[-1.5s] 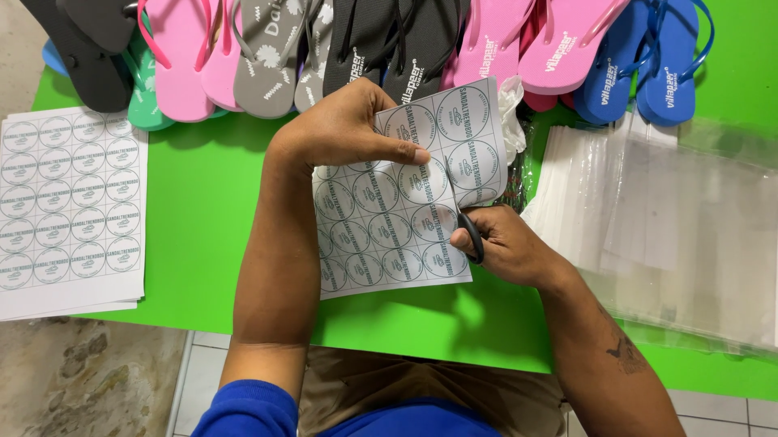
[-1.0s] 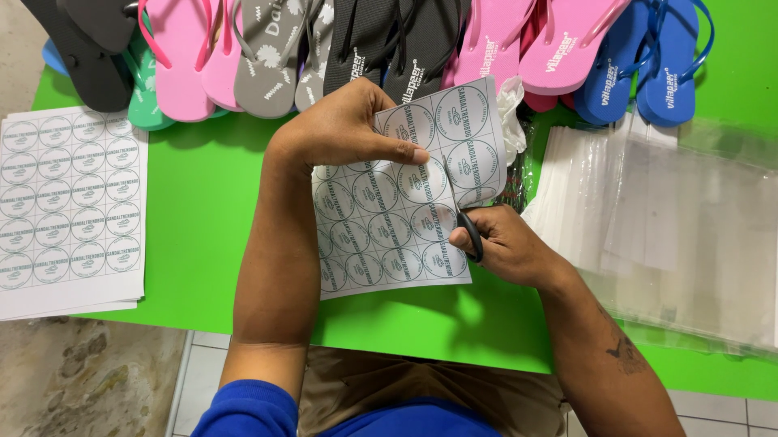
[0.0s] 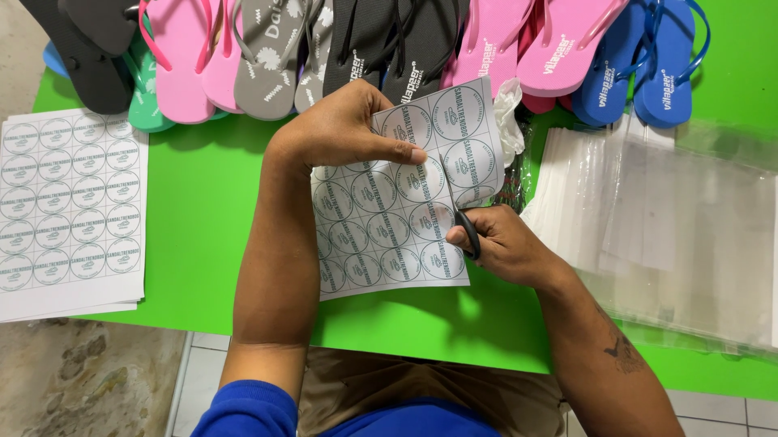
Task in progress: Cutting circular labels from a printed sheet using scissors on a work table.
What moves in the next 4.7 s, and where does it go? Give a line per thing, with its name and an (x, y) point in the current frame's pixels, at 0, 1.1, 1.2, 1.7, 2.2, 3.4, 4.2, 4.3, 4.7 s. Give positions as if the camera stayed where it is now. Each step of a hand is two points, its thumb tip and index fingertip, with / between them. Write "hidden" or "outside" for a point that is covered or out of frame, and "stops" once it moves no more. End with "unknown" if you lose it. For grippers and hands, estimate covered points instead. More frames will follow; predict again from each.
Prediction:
left hand: (425, 162)/(390, 164) (427, 167)/(419, 160) (427, 166)/(418, 160) (424, 164)/(415, 157) (425, 163)/(416, 158) (431, 166)/(425, 160) (432, 167)/(424, 158) (431, 166)/(424, 156) (433, 164)/(431, 152)

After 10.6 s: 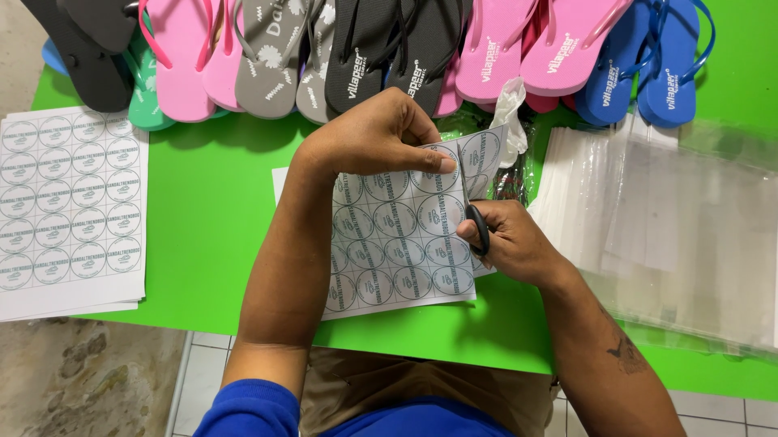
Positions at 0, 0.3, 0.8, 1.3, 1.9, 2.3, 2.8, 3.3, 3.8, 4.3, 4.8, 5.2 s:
black-handled scissors: (469, 209) (470, 206) (474, 208) (474, 207) (472, 206) (472, 205) (494, 180) (507, 180) (569, 166) (564, 167) (573, 167) (570, 165)
printed sheet of round labels: (384, 228) (385, 227) (383, 233) (382, 233) (382, 232) (383, 233) (384, 230) (394, 208) (289, 216) (228, 212) (237, 227) (237, 227)
strip of four round labels: (479, 189) (479, 188) (483, 191) (483, 191) (482, 191) (482, 192) (469, 244) stops
small white paper scrap: hidden hidden hidden hidden hidden hidden hidden hidden (428, 236) (428, 236) (428, 237) (447, 229)
left hand: (446, 166)/(441, 165) (449, 162)/(443, 160) (455, 173)/(453, 171) (454, 172)/(453, 168) (456, 169)/(452, 166) (454, 169)/(450, 164) (446, 147)/(444, 148) (412, 119)/(417, 131) (302, 137)/(297, 152) (267, 143)/(260, 125) (418, 254)/(425, 227) (435, 230)/(430, 226)
right hand: (454, 222)/(474, 249) (456, 222)/(476, 249) (459, 225)/(478, 249) (458, 223)/(479, 249) (459, 219)/(478, 248) (457, 219)/(478, 248) (466, 211)/(465, 203) (459, 206)/(484, 181) (514, 161)/(526, 157) stops

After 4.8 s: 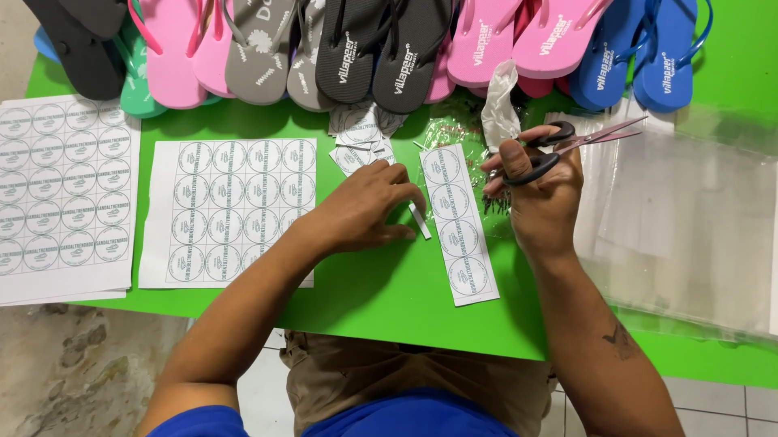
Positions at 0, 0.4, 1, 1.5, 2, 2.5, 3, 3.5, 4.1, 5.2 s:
black-handled scissors: (564, 146) (561, 144) (557, 145) (541, 144) (555, 144) (537, 134) (545, 132) (544, 135) (463, 185) (454, 191)
strip of four round labels: (459, 225) (459, 225) (459, 225) (458, 230) (429, 146) (414, 121) (410, 143) (409, 144) (361, 126) (376, 134)
small white paper scrap: (419, 221) (437, 212) hidden hidden hidden hidden hidden hidden hidden hidden
left hand: (410, 239)/(416, 212) (426, 214)/(422, 210) (437, 263)/(418, 275) (444, 196)/(420, 151) (400, 108)/(387, 107) (389, 119)/(387, 128) (453, 158)/(444, 164) (469, 168)/(460, 169) (422, 129)/(414, 119) (438, 139)/(436, 141)
right hand: (508, 140)/(521, 137) (507, 139)/(522, 138) (503, 140)/(520, 138) (493, 141)/(498, 143) (506, 137)/(514, 134) (478, 161)/(514, 136) (483, 155)/(521, 127) (487, 154)/(522, 126) (457, 186)/(435, 211) (449, 197)/(439, 227)

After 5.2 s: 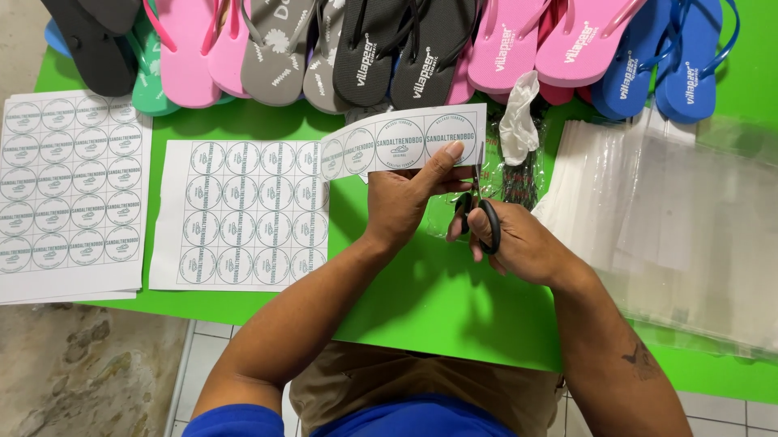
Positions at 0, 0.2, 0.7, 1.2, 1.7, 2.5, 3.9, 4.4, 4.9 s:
strip of four round labels: (400, 141) (402, 141) (402, 142) (401, 141) (400, 140) (398, 139) (395, 140) (383, 145) (390, 148)
right hand: (472, 206)/(459, 236) (472, 204)/(458, 234) (471, 205)/(458, 235) (470, 204)/(459, 235) (466, 203)/(458, 235) (460, 204)/(458, 238) stops

